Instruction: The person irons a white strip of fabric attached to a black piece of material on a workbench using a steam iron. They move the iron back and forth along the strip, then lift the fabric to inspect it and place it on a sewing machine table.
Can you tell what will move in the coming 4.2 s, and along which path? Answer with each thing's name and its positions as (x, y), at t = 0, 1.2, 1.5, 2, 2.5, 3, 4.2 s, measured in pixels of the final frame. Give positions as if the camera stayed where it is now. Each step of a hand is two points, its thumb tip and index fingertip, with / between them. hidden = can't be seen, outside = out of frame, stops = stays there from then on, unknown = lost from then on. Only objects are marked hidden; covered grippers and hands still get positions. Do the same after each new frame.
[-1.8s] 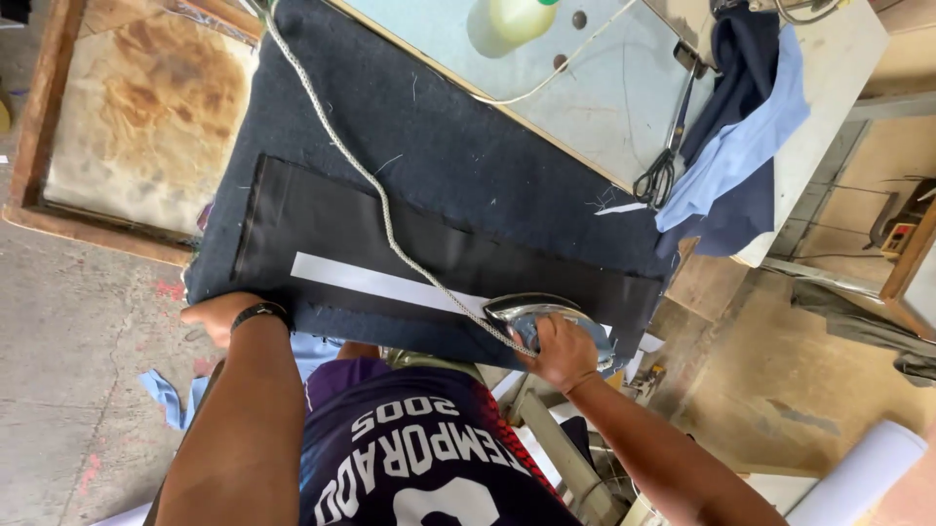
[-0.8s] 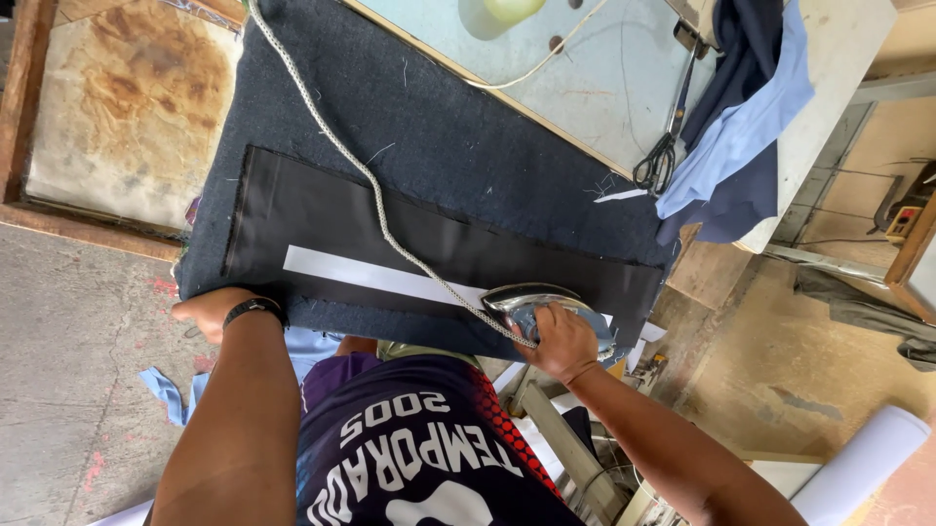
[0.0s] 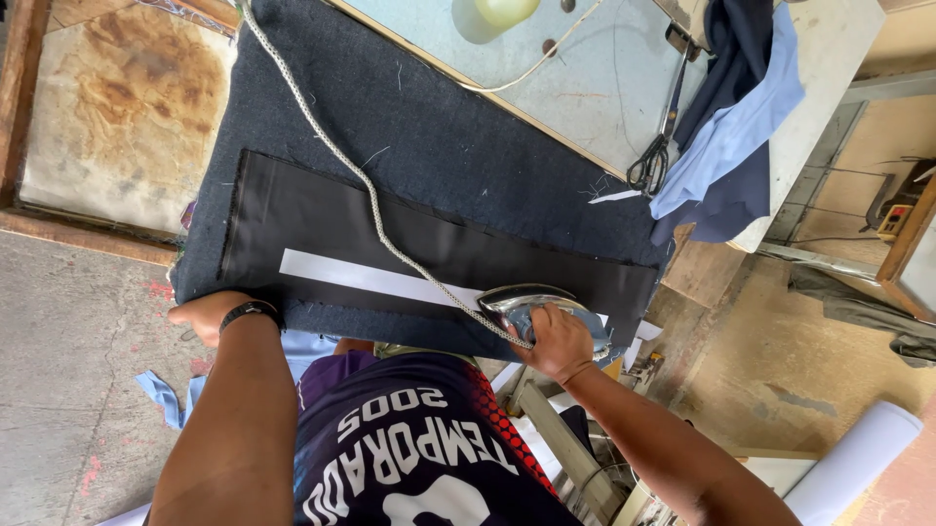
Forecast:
steam iron: (543, 314) (543, 316) (542, 314) (543, 315) (543, 314) (536, 317) (473, 317)
left hand: (164, 324)/(208, 313) (163, 330)/(209, 313) (161, 326)/(209, 316) (163, 325)/(208, 319) (164, 327)/(208, 311) (218, 313)/(190, 324) (138, 325)/(214, 315)
right hand: (511, 333)/(535, 319) (511, 332)/(534, 319) (512, 333)/(535, 320) (512, 333)/(535, 320) (512, 333)/(535, 319) (512, 331)/(536, 318) (441, 321)/(469, 306)

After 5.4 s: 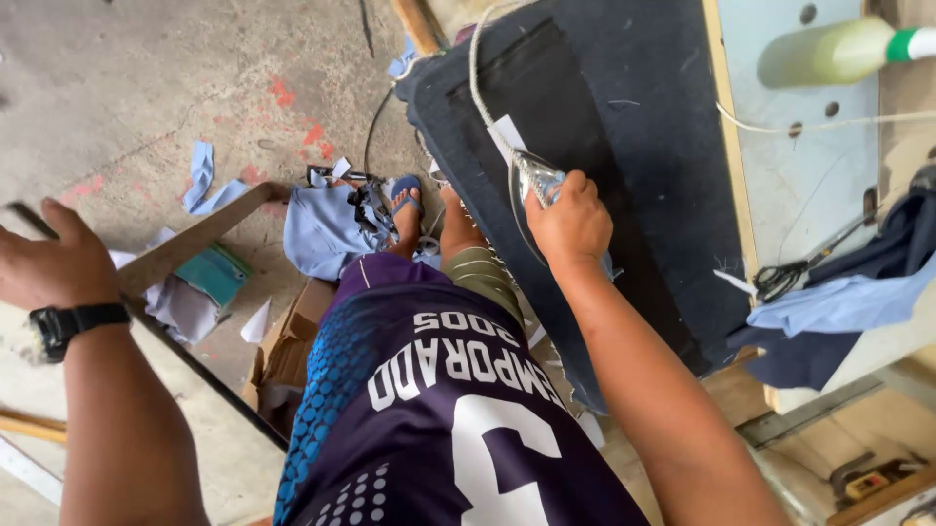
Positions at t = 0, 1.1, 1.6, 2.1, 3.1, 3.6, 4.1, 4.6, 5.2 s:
steam iron: (559, 209) (516, 169) (515, 169) (522, 174) (524, 172) (555, 221) (535, 205) (516, 168) (516, 169)
right hand: (534, 194)/(570, 195) (509, 123)/(544, 132) (507, 129)/(544, 131) (509, 136)/(541, 92) (509, 135)/(529, 112) (549, 196)/(569, 173) (526, 172)/(548, 161) (502, 118)/(527, 112) (503, 117)/(529, 106)

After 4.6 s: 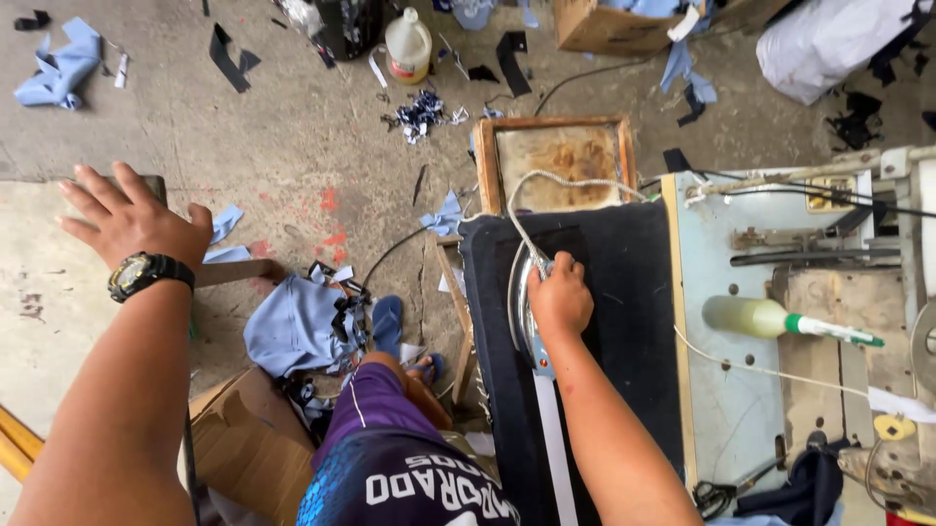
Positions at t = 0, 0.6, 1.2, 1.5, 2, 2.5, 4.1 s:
steam iron: (534, 307) (533, 309) (534, 306) (539, 318) (540, 331) (539, 311) (555, 400)
left hand: (197, 212)/(114, 166) (198, 215)/(115, 166) (199, 212)/(117, 165) (199, 215)/(118, 165) (190, 202)/(118, 166) (192, 202)/(147, 198) (183, 189)/(136, 187)
right hand: (536, 268)/(555, 270) (537, 267)/(556, 267) (538, 265)/(557, 265) (538, 281)/(560, 276) (545, 294)/(569, 290) (541, 273)/(563, 277) (560, 376)/(584, 370)

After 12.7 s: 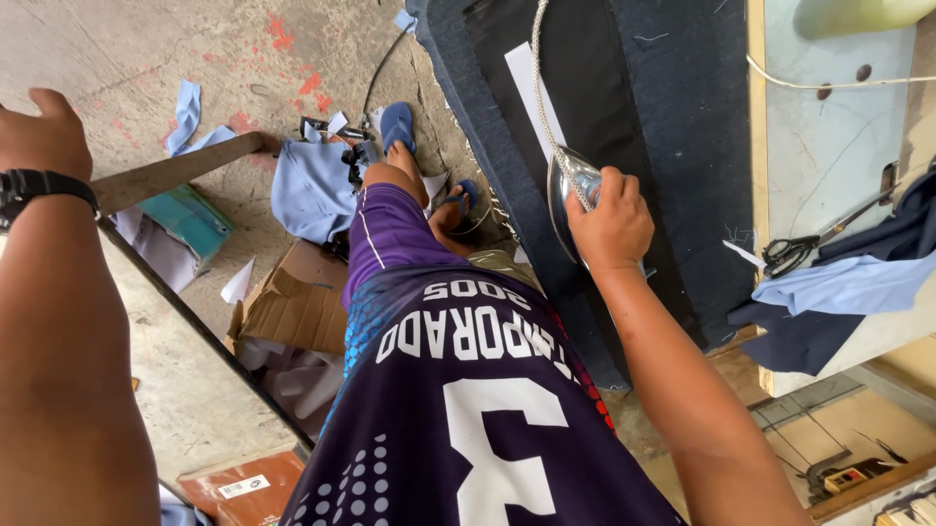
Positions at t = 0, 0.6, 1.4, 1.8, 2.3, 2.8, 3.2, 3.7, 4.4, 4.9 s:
steam iron: (585, 212) (597, 206) (654, 347) (656, 375) (659, 390) (649, 373) (651, 360) (650, 319) (633, 241) (586, 159)
black fabric with white strip: (592, 183) (592, 183) (592, 183) (592, 183) (592, 183) (592, 183) (594, 212) (600, 218) (601, 207) (602, 198)
left hand: (36, 84)/outside (102, 93)/outside (558, 268)/(587, 225) (563, 261)/(586, 220) (554, 222)/(564, 170) (489, 61)/(470, 7) (470, 31)/(472, 29) (483, 59)/(486, 45) (479, 58)/(490, 52) (471, 25)/outside
right hand: (580, 194)/(605, 179) (548, 184)/(587, 162) (624, 323)/(653, 320) (628, 354)/(659, 348) (637, 376)/(657, 362) (628, 362)/(652, 355) (629, 342)/(651, 343) (626, 289)/(643, 295) (597, 208)/(623, 210) (542, 130)/(577, 111)

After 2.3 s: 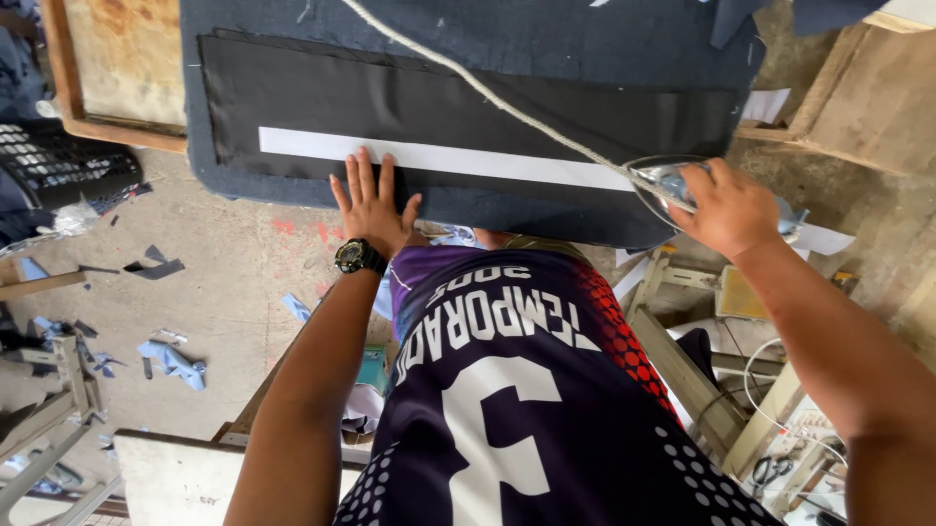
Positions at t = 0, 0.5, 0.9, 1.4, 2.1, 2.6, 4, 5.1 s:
steam iron: (714, 197) (682, 195) (651, 190) (573, 174) (448, 155) (347, 151) (207, 143) (200, 156)
black fabric with white strip: (468, 126) (468, 126) (488, 123) (489, 125) (476, 120) (452, 122) (426, 129) (426, 129)
left hand: (419, 194)/(386, 152) (274, 156)/(227, 149) (247, 157)/(249, 153) (265, 163)/(263, 150) (269, 163)/(271, 150) (239, 156)/(214, 148) (157, 148)/(83, 102) (136, 158)/(65, 109)
right hand: (674, 208)/(686, 173) (652, 205)/(666, 175) (616, 194)/(631, 177) (528, 173)/(542, 163) (401, 165)/(415, 144) (309, 170)/(306, 133) (168, 98)/(193, 71) (177, 109)/(205, 90)

